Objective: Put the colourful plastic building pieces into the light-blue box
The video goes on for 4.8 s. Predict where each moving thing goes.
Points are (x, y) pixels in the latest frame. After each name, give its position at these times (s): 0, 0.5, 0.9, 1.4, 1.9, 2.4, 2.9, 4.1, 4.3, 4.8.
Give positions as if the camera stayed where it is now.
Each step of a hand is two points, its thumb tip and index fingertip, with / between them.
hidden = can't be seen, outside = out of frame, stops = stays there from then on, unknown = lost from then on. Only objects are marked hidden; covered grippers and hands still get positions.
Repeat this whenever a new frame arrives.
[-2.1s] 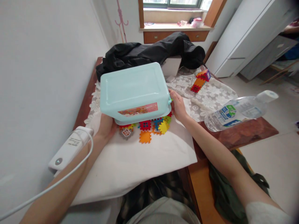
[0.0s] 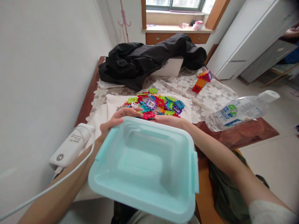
light-blue plastic box: (145, 165) (159, 157) (160, 159) (158, 151) (159, 148) (160, 148) (160, 148) (160, 149) stops
red and blue building pieces: hidden hidden hidden hidden (169, 99) (164, 154) stops
green and grey building pieces: hidden hidden hidden hidden hidden hidden hidden (163, 108) (164, 105) (174, 113)
left hand: (125, 120)/(134, 114) (130, 126)/(138, 124) (133, 128)/(143, 122) (130, 123)/(138, 119) (131, 122)/(139, 119) (131, 121)/(138, 119) (131, 122)/(138, 119) stops

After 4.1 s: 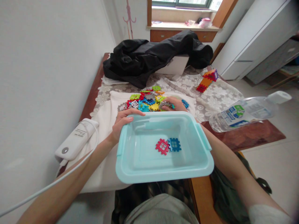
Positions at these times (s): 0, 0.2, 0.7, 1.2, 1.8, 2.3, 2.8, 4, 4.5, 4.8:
green and grey building pieces: (167, 106) (167, 103) (178, 111) (169, 149) stops
red and green building pieces: hidden hidden hidden hidden hidden hidden hidden (192, 105) (169, 148) (169, 148)
right hand: (160, 108)/(159, 105) (163, 105)/(164, 100) (186, 104)/(180, 102) (158, 112)/(158, 103) (159, 111)/(156, 105) (162, 108)/(158, 98) unknown

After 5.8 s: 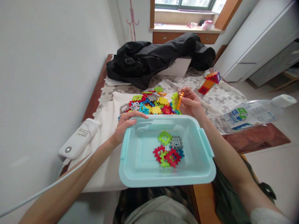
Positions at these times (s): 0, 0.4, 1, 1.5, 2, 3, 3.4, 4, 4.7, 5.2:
orange and green building pieces: (178, 101) (146, 152) stops
red and blue building pieces: hidden hidden hidden (171, 103) (174, 101) (180, 118) (180, 122) (170, 139) stops
right hand: (179, 99)/(178, 91) (183, 96)/(166, 93) (162, 112)/(160, 102) (166, 106)/(163, 99) (172, 102)/(169, 97) (182, 110)/(182, 108) (182, 114)/(184, 113) (164, 114)/(162, 104) (168, 114)/(166, 108) (169, 103)/(172, 100)

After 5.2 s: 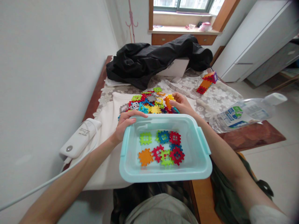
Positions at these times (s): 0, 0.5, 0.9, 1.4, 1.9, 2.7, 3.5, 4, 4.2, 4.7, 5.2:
orange and yellow building pieces: (169, 102) (183, 114) (148, 146) stops
green and yellow building pieces: hidden hidden hidden (166, 108) (165, 103) (165, 108) (177, 102) (168, 140) stops
grey and turquoise building pieces: hidden hidden hidden hidden hidden hidden hidden hidden hidden (162, 111) (170, 102)
right hand: (168, 102)/(171, 100) (208, 105)/(179, 107) (161, 115)/(157, 106) (162, 109)/(160, 109) (168, 101)/(167, 99) (164, 110)/(160, 104) (179, 100)/(178, 94) (166, 104)/(162, 104) (159, 117)/(156, 111) (161, 114)/(160, 113) (169, 103)/(173, 98)

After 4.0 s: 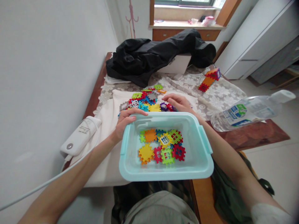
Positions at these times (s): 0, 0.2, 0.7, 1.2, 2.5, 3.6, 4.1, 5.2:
grey and turquoise building pieces: hidden hidden (163, 109) (171, 100) (160, 156) stops
purple and grey window pieces: hidden hidden hidden hidden hidden (174, 98) (158, 156) (158, 156)
right hand: (167, 102)/(163, 102) (160, 115)/(157, 109) (161, 112)/(160, 111) (170, 101)/(174, 96) (160, 111)/(159, 109) (173, 97)/(174, 93) (170, 100)/(166, 101) (163, 114)/(160, 107)

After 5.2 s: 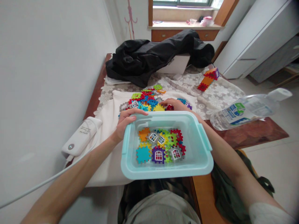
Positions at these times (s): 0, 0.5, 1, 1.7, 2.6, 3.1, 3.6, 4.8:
yellow and blue building pieces: (160, 108) (173, 96) (163, 139) stops
blue and grey building pieces: hidden hidden hidden hidden (166, 106) (164, 107) (164, 107) (173, 147)
right hand: (162, 114)/(160, 106) (178, 103)/(174, 91) (163, 111)/(159, 100) (162, 113)/(158, 107) (161, 112)/(159, 104) (162, 111)/(159, 106) (164, 110)/(163, 106) unknown

